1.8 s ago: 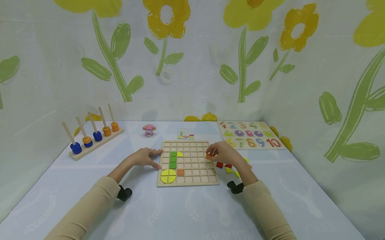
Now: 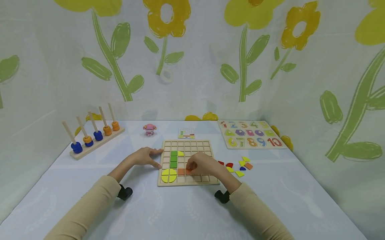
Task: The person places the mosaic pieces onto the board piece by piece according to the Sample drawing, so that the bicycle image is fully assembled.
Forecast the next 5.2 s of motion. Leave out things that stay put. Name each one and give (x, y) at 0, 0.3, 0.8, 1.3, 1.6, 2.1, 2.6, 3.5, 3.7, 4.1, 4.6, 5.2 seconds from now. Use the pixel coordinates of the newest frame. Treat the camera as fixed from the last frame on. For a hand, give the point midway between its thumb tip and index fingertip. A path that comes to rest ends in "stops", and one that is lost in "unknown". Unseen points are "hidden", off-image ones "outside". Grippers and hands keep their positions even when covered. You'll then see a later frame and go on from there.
orange square tile: (248, 166) (248, 166) (248, 166) (248, 166) (248, 166) (248, 166) (248, 166) (247, 164) (244, 166) (232, 168) (220, 169) (205, 170)
right hand: (187, 173) (187, 174) (196, 167) (217, 166) (229, 166) (245, 167) (246, 168) (244, 168) (241, 168) (231, 170) (218, 171) (202, 172)

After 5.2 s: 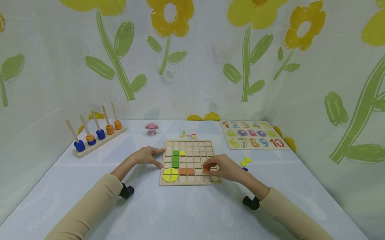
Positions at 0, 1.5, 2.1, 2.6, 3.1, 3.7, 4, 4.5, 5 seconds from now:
red quarter-circle tile: (231, 165) (231, 165) (231, 165) (231, 165) (230, 165) (231, 164) (229, 162) (217, 160) (208, 162)
right hand: (203, 172) (201, 168) (215, 163) (227, 164) (230, 166) (230, 165) (229, 164) (217, 159) (208, 162)

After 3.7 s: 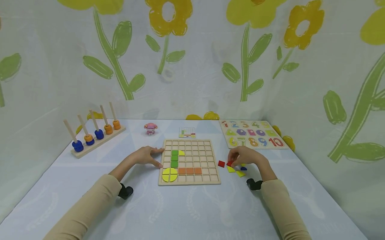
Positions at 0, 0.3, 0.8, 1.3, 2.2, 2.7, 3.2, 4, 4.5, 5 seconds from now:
red quarter-circle tile: (230, 163) (228, 162) (216, 159) (207, 162) (205, 165) stops
red square tile: (221, 163) (221, 163) (221, 163) (221, 163) (221, 163) (221, 163) (221, 163) (220, 163) (221, 160) (213, 162)
right hand: (229, 165) (228, 163) (216, 158) (207, 161) (204, 164) (206, 164) (211, 162) (219, 165) (219, 163) (211, 164)

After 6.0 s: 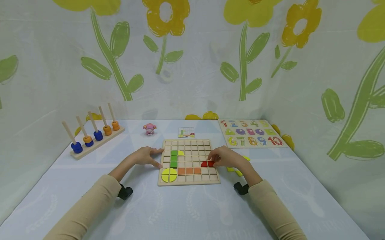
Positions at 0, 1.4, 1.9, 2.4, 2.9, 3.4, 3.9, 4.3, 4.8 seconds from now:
yellow quarter-circle tile: (230, 169) (229, 168) (228, 168) (229, 168) (223, 166) (211, 169) (205, 171) stops
right hand: (210, 165) (227, 170) (227, 170) (227, 170) (221, 166) (208, 168) (203, 170) (203, 171) (206, 169)

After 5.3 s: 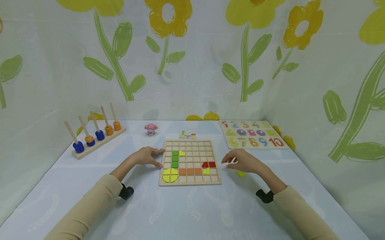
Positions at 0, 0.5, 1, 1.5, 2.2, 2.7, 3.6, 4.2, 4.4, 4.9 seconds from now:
yellow quarter-circle tile: (241, 174) (241, 174) (240, 174) (239, 175) (220, 169) (214, 171) stops
right hand: (224, 167) (236, 173) (239, 176) (237, 174) (218, 168) (211, 170) (215, 166) (235, 156) (239, 157) (245, 160)

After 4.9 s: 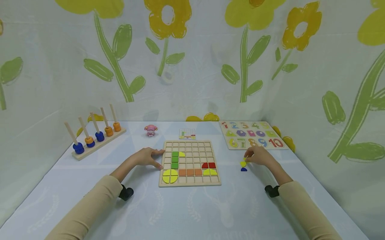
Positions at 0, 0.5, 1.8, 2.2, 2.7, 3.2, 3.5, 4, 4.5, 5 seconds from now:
yellow quarter-circle tile: (246, 160) (246, 160) (225, 165) (216, 174) (211, 178) (208, 177) stops
right hand: (244, 160) (246, 162) (224, 166) (215, 173) (208, 178) (205, 179) (204, 180) (205, 181) (212, 177) (229, 168)

